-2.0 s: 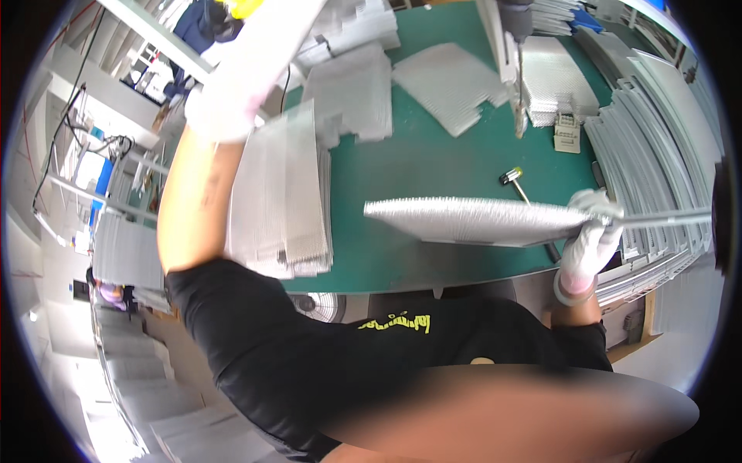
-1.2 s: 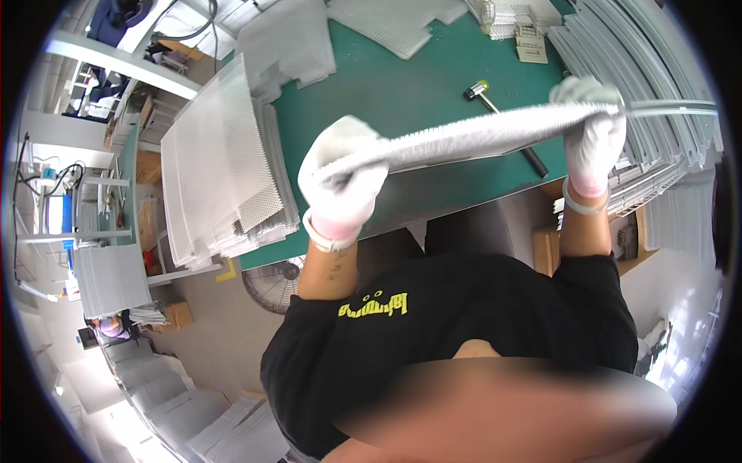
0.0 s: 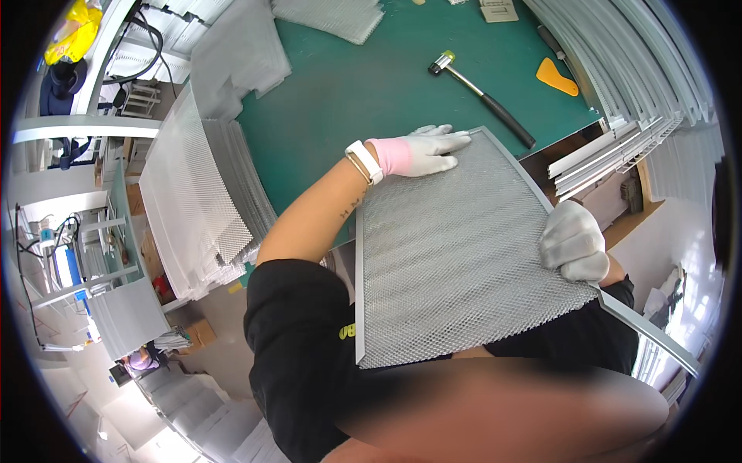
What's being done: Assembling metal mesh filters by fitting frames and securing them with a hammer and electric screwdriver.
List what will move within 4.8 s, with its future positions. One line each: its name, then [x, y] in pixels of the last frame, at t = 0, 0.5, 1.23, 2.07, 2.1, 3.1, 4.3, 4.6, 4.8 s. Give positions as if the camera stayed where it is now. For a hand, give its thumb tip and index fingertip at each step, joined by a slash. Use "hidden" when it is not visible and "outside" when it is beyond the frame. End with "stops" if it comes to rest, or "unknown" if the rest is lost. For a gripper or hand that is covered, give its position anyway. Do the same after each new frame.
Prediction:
framed metal mesh filter: [458, 249] [463, 224] [419, 108] [384, 145] [383, 144] [373, 187] [358, 193] [359, 191] [366, 202]
left hand: [451, 159]/[462, 140] [298, 241]/[366, 183] [303, 147]/[294, 136] [268, 160]/[258, 149] [269, 163]/[258, 152] [267, 166]/[207, 179] [262, 157]/[225, 149] [254, 155]/[219, 149] [250, 169]/[214, 166]
right hand: [561, 279]/[572, 265] [578, 217]/[571, 207] [553, 38]/outside [532, 58]/outside [538, 71]/[453, 21] [420, 135]/[320, 150] [296, 158]/[222, 165] [295, 156]/[236, 165] [290, 175]/[226, 176]

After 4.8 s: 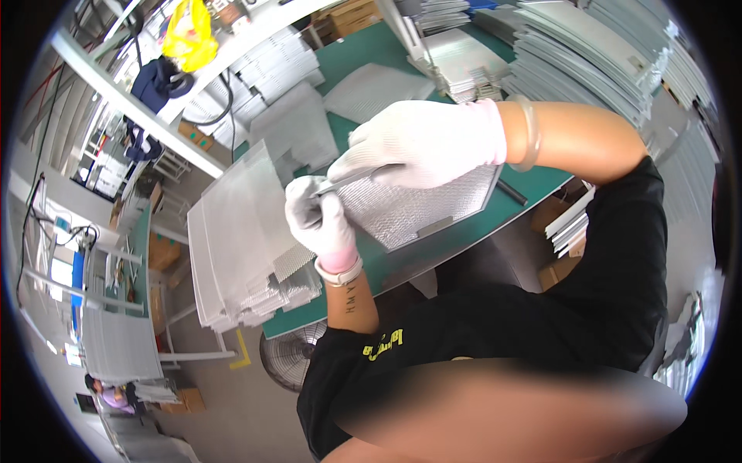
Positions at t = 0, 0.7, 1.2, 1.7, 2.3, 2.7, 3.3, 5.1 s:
framed metal mesh filter: [417, 206] [423, 199] [377, 201] [394, 179] [393, 178] [363, 189] [361, 170] [418, 237]
black-handled mallet hammer: [510, 190] [510, 190] [553, 154] [615, 95] [551, 144] [493, 175] stops
electric screwdriver with screw feeder: outside outside outside hidden hidden hidden hidden [452, 31]
left hand: [330, 192]/[309, 179] [338, 197]/[322, 184] [498, 169]/[514, 159] [506, 147]/[487, 125] [498, 140]/[488, 132] [461, 165]/[452, 155] [457, 125]/[447, 129] [438, 313]/[431, 312]
right hand: [380, 174]/[340, 168] [431, 164]/[419, 136] [498, 186]/[497, 177] [620, 136]/[613, 90] [581, 182]/[563, 150] [491, 144]/[483, 116] unknown

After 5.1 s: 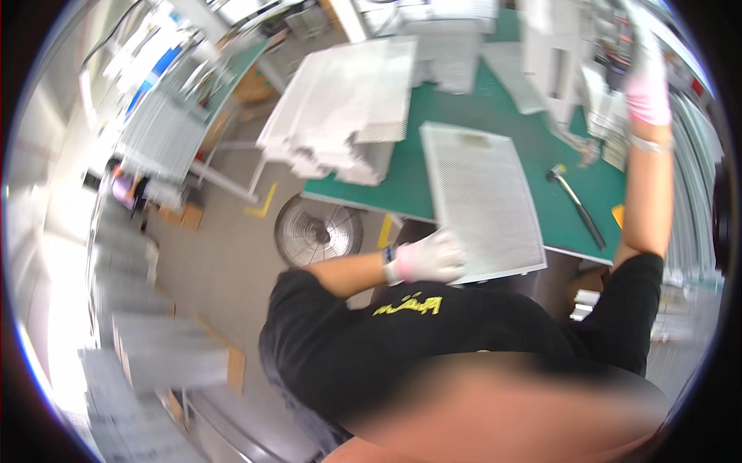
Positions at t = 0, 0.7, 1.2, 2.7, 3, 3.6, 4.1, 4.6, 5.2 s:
framed metal mesh filter: [481, 203] [521, 255] [522, 285] [484, 220] [478, 218] [476, 226] [481, 214] [502, 189] hidden
black-handled mallet hammer: [576, 205] [576, 205] [576, 205] [576, 205] [569, 193] [459, 141] [513, 146] [580, 189] [580, 189]
electric screwdriver with screw feeder: [612, 49] [597, 93] [587, 153] hidden hidden hidden hidden hidden hidden
left hand: [454, 274]/[450, 267] [511, 224]/[506, 210] [514, 259]/[521, 237] [467, 164]/[466, 142] [405, 243]/[404, 228] [419, 282]/[421, 270] [420, 268]/[423, 259] [417, 242]/[420, 239] [362, 147]/[360, 112]
right hand: outside [613, 19]/[599, 8] [626, 77]/[592, 74] [647, 80]/[665, 47] [578, 210]/[581, 194] [481, 166]/[465, 142] [527, 170]/[520, 145] [592, 210]/[603, 179] unknown

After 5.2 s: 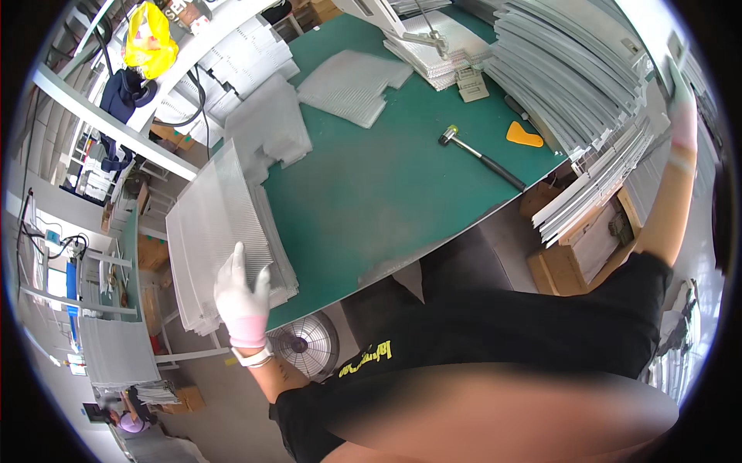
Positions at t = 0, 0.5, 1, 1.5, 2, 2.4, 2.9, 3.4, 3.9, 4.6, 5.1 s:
notched metal mesh sheet: [220, 231] [237, 192] [371, 210] [364, 204] [364, 204] [364, 204] hidden hidden hidden hidden hidden
notched metal mesh sheet: hidden hidden [263, 127] [262, 128] [315, 126] [343, 180] [369, 205] stops
notched metal mesh sheet: [351, 84] [351, 84] [351, 84] [351, 84] [351, 84] [351, 84] [351, 84] [351, 84] [346, 86] [367, 88] [363, 93]
left hand: [260, 271]/[236, 245] [312, 269]/[303, 247] [389, 243]/[364, 216] [383, 246]/[358, 221] [320, 240]/[312, 214] [350, 241]/[310, 231] [358, 240]/[320, 226] [355, 244]/[331, 225] [358, 250]/[342, 226] [403, 239]/[403, 225] [399, 238]/[403, 223]
right hand: [678, 61]/[668, 57] [564, 43]/[547, 36] [378, 188]/[362, 168] [268, 87]/[263, 73] [396, 124]/[390, 101] [436, 208]/[427, 188] [431, 213]/[424, 195] [419, 178]/[414, 163] [368, 113]/[370, 86] [374, 108]/[375, 82] [359, 67]/[372, 49]

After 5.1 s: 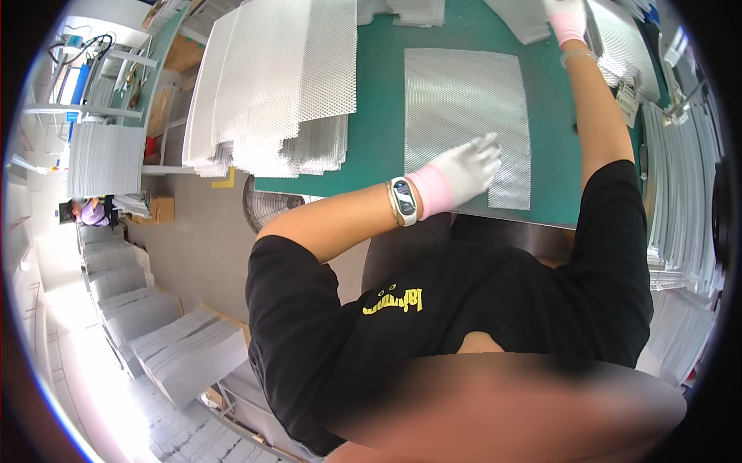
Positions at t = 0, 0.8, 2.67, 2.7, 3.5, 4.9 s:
notched metal mesh sheet: [524, 16] [518, 24] [475, 125] [475, 125] [475, 125] hidden
notched metal mesh sheet: outside outside outside outside outside [464, 122]
left hand: [476, 180]/[488, 167] [487, 72]/[490, 54] [439, 163]/[431, 131] [441, 164]/[434, 133] [437, 162]/[432, 128] [431, 172]/[397, 133]
right hand: outside [575, 137]/[592, 106] [451, 1]/outside outside outside [512, 181]/[521, 157]

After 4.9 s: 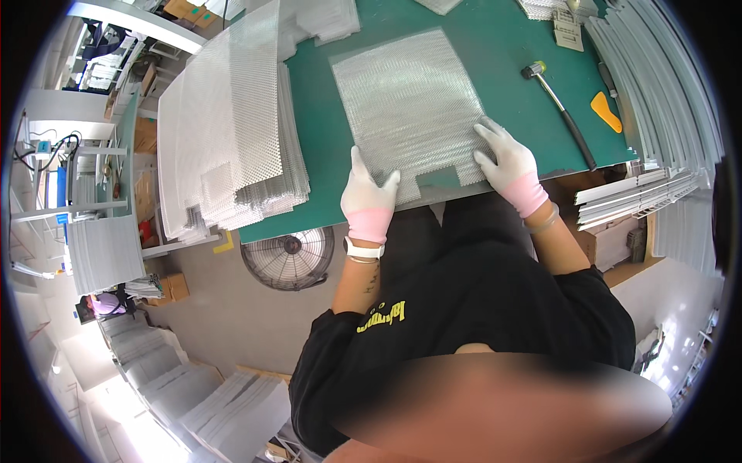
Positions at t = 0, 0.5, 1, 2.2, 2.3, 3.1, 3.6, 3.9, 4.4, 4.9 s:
notched metal mesh sheet: hidden hidden outside [415, 107] [410, 108] [416, 114] [426, 120] [433, 129] [424, 132] [422, 137]
gray plastic latch handle: hidden hidden hidden hidden hidden [571, 38] [577, 39] [588, 36] [451, 225] [448, 219]
left hand: [397, 173]/[352, 148] [395, 174]/[369, 140] [382, 173]/[362, 140] [393, 181]/[351, 147] [393, 178]/[355, 142] [394, 165]/[367, 138] [396, 178]/[386, 146] [419, 231]/[416, 213] [419, 212]/[426, 205] [418, 206]/[430, 219]
right hand: [480, 152]/[479, 125] [520, 27]/[528, 15] outside [492, 133]/[512, 79] [477, 124]/[491, 75] [468, 123]/[476, 96] [559, 45]/[562, 24] [578, 51]/[585, 45] [458, 217]/[451, 215] [458, 210]/[450, 211]

